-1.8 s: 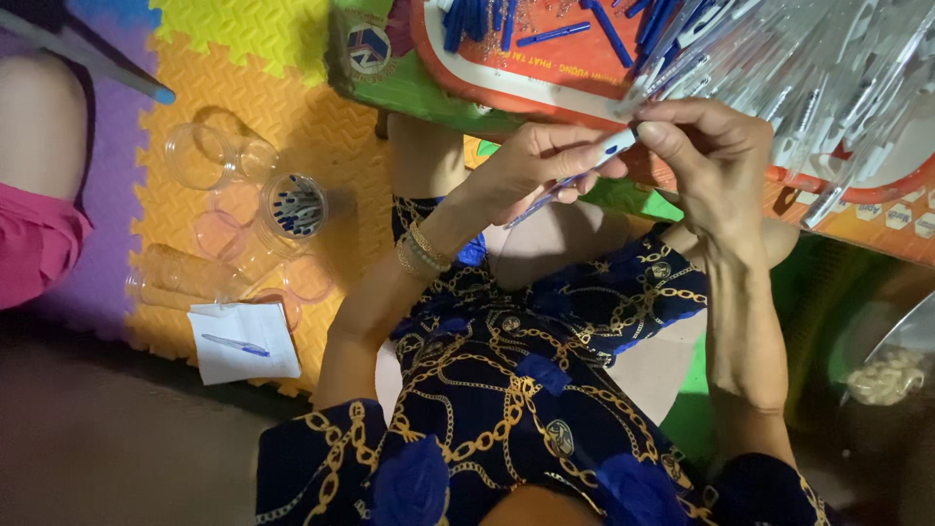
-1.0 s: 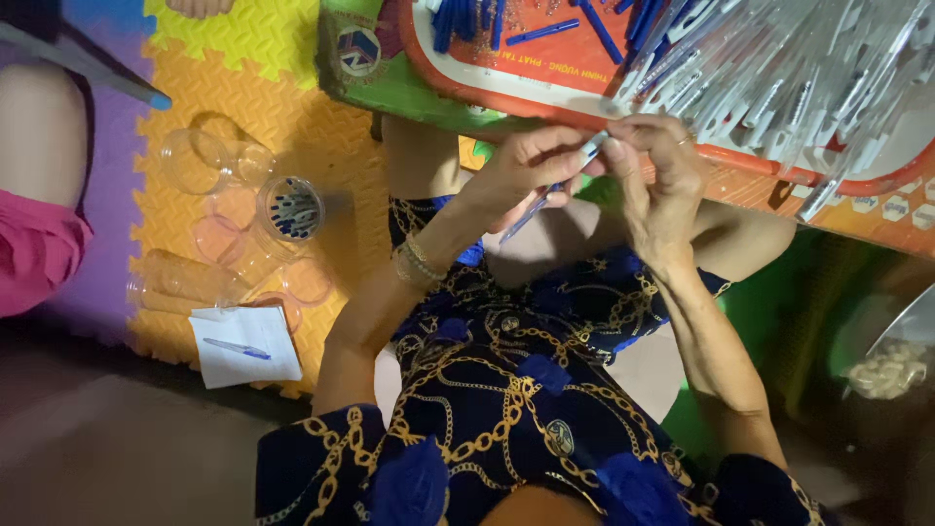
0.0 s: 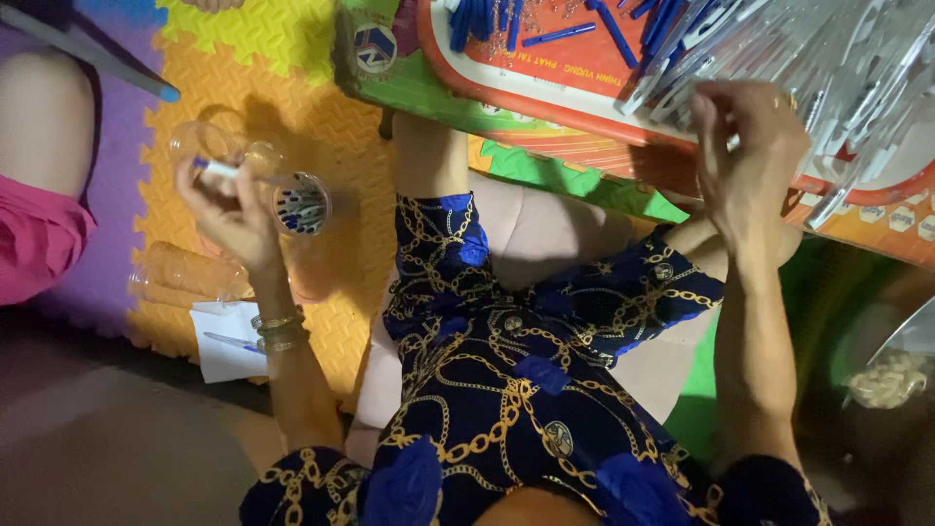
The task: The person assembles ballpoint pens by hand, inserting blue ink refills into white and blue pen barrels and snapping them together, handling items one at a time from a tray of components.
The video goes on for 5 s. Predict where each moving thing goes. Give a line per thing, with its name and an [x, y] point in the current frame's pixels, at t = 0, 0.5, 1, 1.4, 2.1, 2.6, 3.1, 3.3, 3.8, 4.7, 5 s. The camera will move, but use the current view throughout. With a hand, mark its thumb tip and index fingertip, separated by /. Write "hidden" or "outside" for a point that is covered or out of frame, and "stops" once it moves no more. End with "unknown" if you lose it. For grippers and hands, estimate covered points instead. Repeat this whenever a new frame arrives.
thin blue ink refill: hidden hidden hidden [765, 45] [767, 67] [760, 71] [758, 72] [755, 70] [704, 92] [622, 83] [651, 74]
left hand: [241, 165]/[197, 152] [288, 178]/[275, 201] [290, 130]/[277, 117] outside unknown

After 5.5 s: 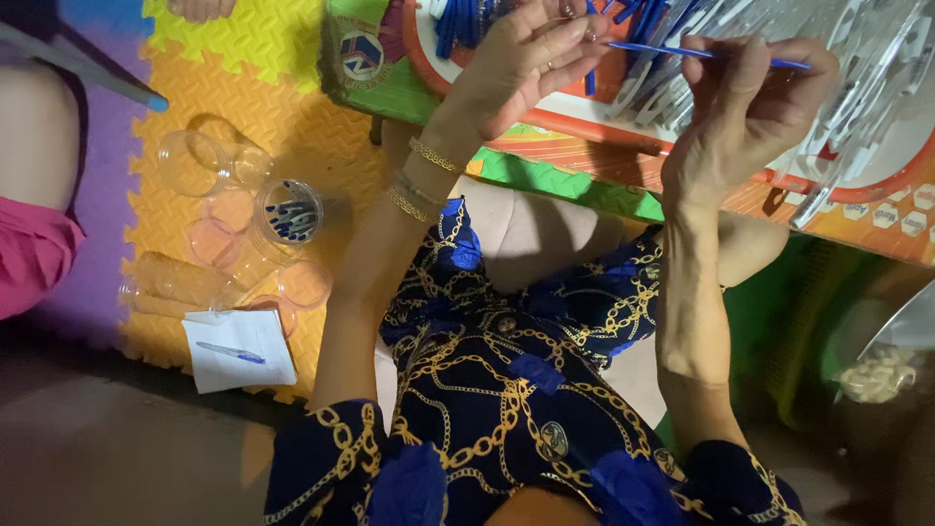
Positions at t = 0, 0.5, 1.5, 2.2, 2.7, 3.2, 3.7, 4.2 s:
thin blue ink refill: [701, 54] [696, 50] [651, 52] [587, 81] [579, 108] [580, 158] [538, 164] [509, 197]
small metal spring: [596, 39] [594, 27] [582, 28] [606, 33] [623, 37] [657, 113] [617, 125] hidden
left hand: [583, 30]/[582, 21] [582, 31]/[584, 20] [606, 44]/[611, 28] [575, 28]/[589, 30] [606, 78]/[617, 55] [635, 136]/[638, 126] [607, 141]/[603, 142] [575, 175]/[549, 179]
right hand: [759, 45]/[765, 59] [751, 48]/[756, 63] [699, 63]/[698, 65] [618, 113]/[608, 80] [846, 7]/[833, 13] [719, 37]/[688, 53] [708, 72]/[657, 86] [581, 171]/[576, 147]

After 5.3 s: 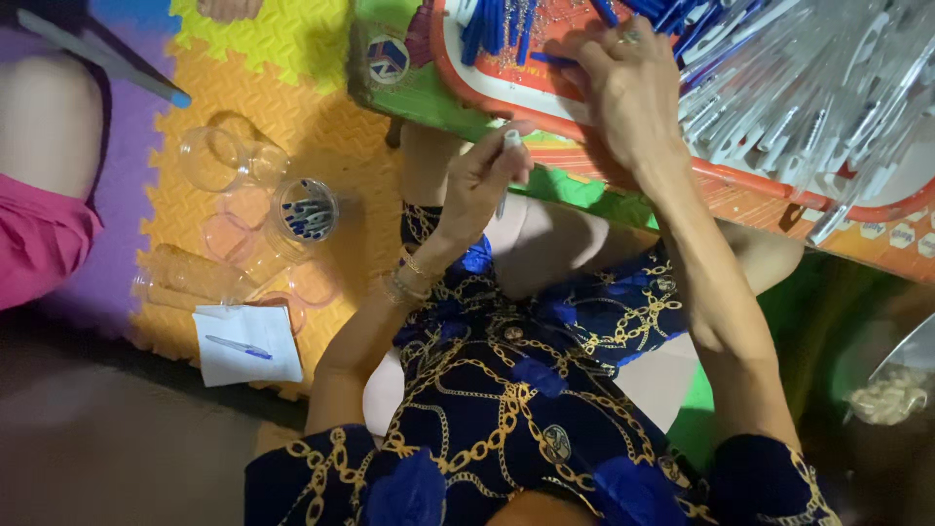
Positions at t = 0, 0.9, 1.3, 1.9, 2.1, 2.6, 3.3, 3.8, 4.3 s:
clear pen barrel with white clip: [507, 164] [557, 154] [572, 173] [575, 172] [576, 171] [579, 178] [586, 171] stops
blue pen plunger tube: [557, 60] [620, 133] [650, 143] [652, 135] [660, 125] [664, 123] [657, 130] [649, 137] [641, 143]
left hand: [517, 150]/[530, 123] [572, 163]/[588, 127] [573, 182]/[594, 147] [577, 186]/[601, 147] [577, 176]/[607, 140] [592, 161]/[624, 151] [592, 160]/[622, 148] [598, 165]/[626, 147] [602, 157]/[625, 170]
right hand: [554, 75]/[561, 44] [642, 132]/[633, 118] [646, 145]/[646, 125] [651, 131]/[673, 115] [678, 112]/[676, 97] [666, 106]/[691, 94] [663, 105]/[685, 106] [650, 121]/[673, 125] [645, 141]/[648, 138]

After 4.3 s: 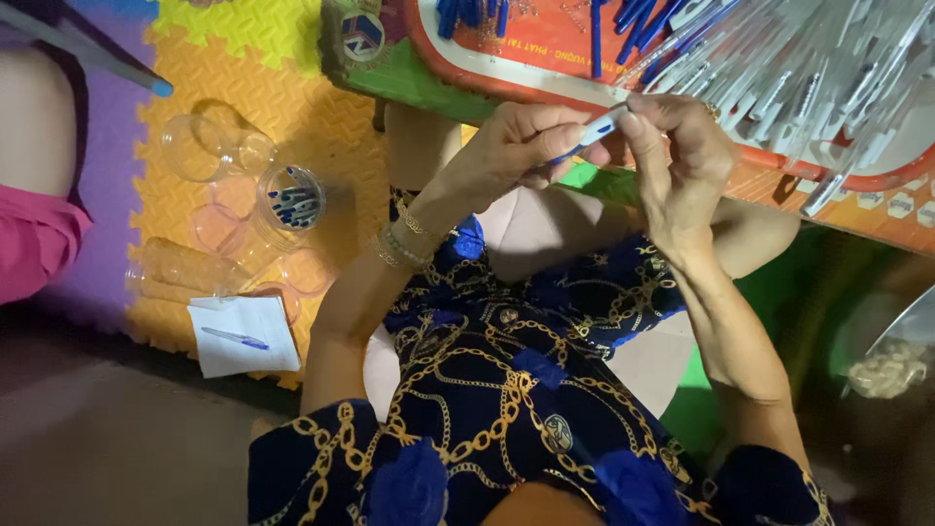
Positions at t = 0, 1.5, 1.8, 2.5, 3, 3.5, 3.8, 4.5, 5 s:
blue pen plunger tube: [619, 113] [638, 129] [648, 137] [645, 135] [629, 136] [629, 136] [617, 134] [644, 142] [655, 151]
left hand: [582, 130]/[608, 143] [589, 143]/[612, 145] [590, 156]/[616, 136] [573, 148]/[593, 149] [559, 164]/[578, 149] [560, 159]/[581, 144] [567, 154]/[586, 146] [582, 172]/[606, 140] [574, 166]/[598, 142]
right hand: [628, 111]/[632, 108] [652, 129]/[641, 114] [654, 123]/[661, 123] [663, 113]/[669, 119] [646, 124]/[660, 118] [641, 129]/[661, 122] [635, 133]/[634, 130] [652, 132]/[661, 127] [676, 139]/[679, 142]

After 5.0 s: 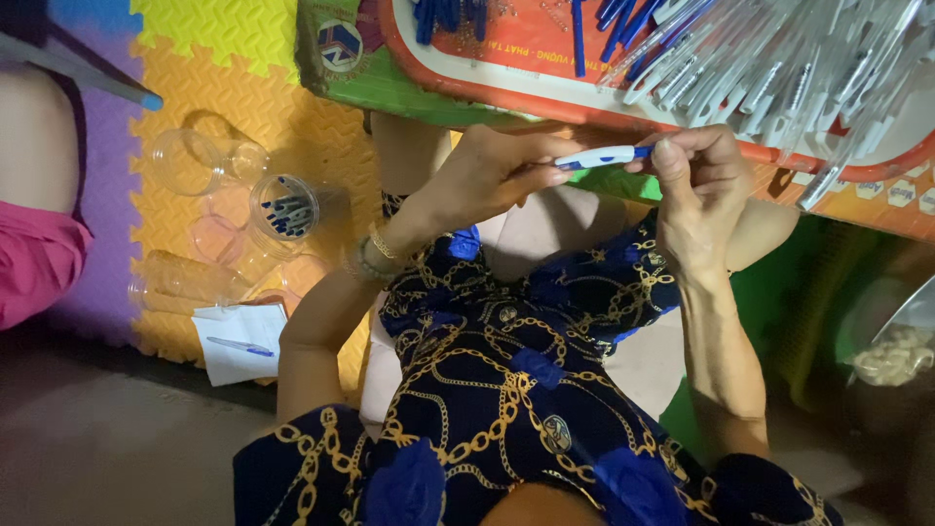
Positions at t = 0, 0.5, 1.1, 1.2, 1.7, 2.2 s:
right hand: [665, 140]/[669, 142] [688, 141]/[689, 151] [662, 154]/[668, 155] [650, 159]/[659, 161] [655, 148]/[658, 149] [640, 159]/[641, 155]

